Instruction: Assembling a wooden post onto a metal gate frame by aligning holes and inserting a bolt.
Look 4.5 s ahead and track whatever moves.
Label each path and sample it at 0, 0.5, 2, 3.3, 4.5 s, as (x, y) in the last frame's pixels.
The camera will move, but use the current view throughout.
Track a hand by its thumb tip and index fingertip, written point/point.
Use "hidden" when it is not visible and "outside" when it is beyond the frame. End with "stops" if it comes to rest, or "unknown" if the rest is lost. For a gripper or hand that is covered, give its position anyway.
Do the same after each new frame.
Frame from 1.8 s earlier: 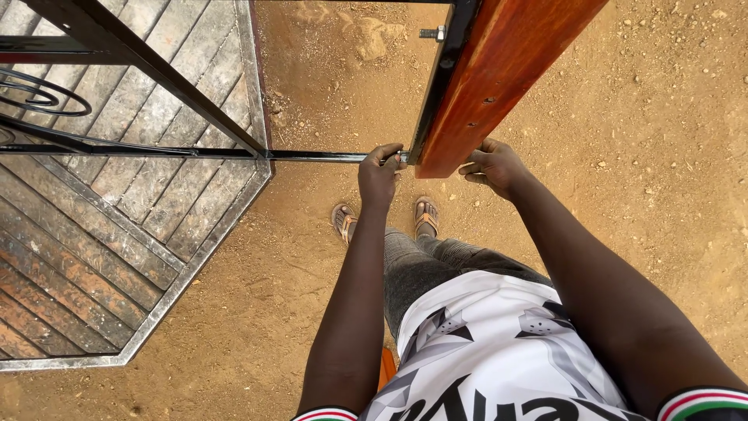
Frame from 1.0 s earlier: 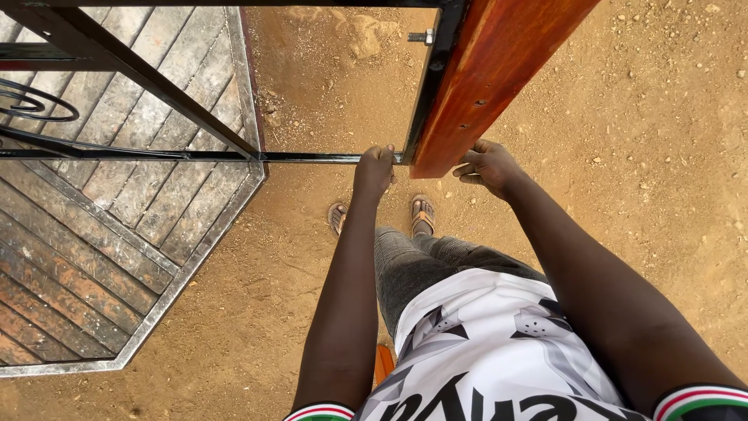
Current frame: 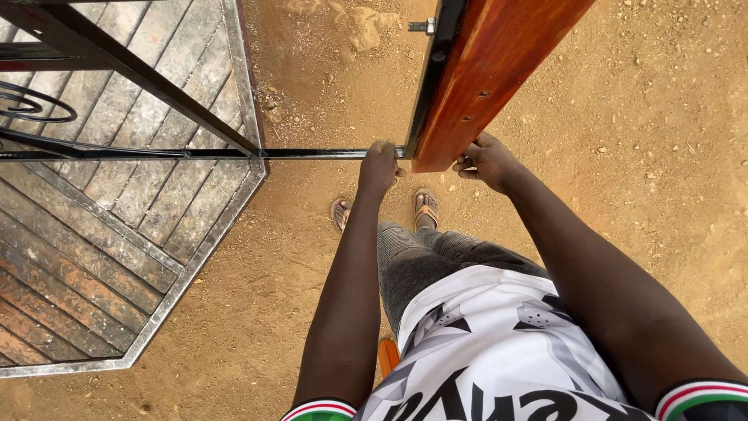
reddish varnished wooden post: (489, 61) (489, 61) (485, 27) (490, 39) (514, 18)
left hand: (392, 144)/(399, 155) (380, 160)/(383, 157) (441, 167)/(420, 133) (450, 168)/(427, 134) (451, 168)/(430, 136)

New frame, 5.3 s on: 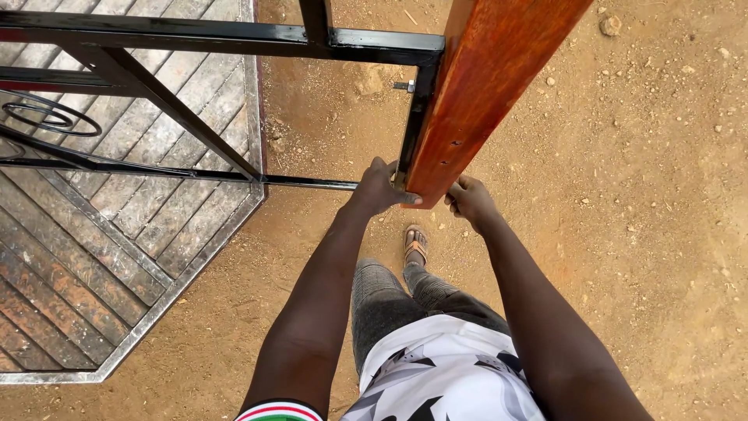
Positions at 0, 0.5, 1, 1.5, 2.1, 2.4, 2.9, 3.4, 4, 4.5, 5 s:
reddish varnished wooden post: (489, 76) (486, 75) (484, 83) (482, 75) (480, 80) (479, 77) (486, 79) (494, 78) (496, 77) (503, 76) (506, 79)
thin metal screwdriver: (451, 196) (453, 192) (451, 195) (454, 194) (457, 188) (456, 189) (457, 191) (456, 191) (459, 188) (462, 192) (464, 186)

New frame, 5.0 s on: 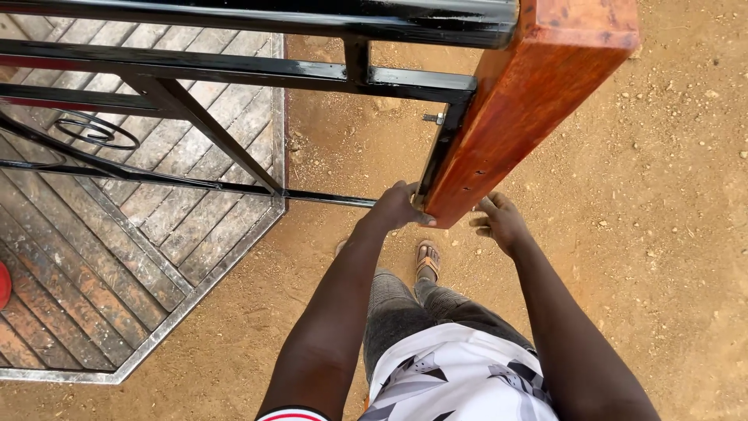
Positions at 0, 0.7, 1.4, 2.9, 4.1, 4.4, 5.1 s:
reddish varnished wooden post: (528, 105) (530, 107) (523, 110) (536, 107) (520, 128) (535, 119) (492, 128)
thin metal screwdriver: (482, 207) (481, 210) (478, 213) (482, 214) (476, 222) (514, 218) (433, 250)
left hand: (437, 226)/(427, 194) (439, 227)/(427, 197) (440, 229)/(427, 200) (437, 233)/(425, 192) (427, 229)/(419, 193) (430, 226)/(420, 187) (395, 213)/(395, 205)
right hand: (476, 201)/(476, 202) (469, 210)/(468, 207) (467, 210)/(464, 217) (466, 216)/(465, 210) (470, 214)/(479, 218) (523, 227)/(537, 230) (445, 257)/(455, 259)

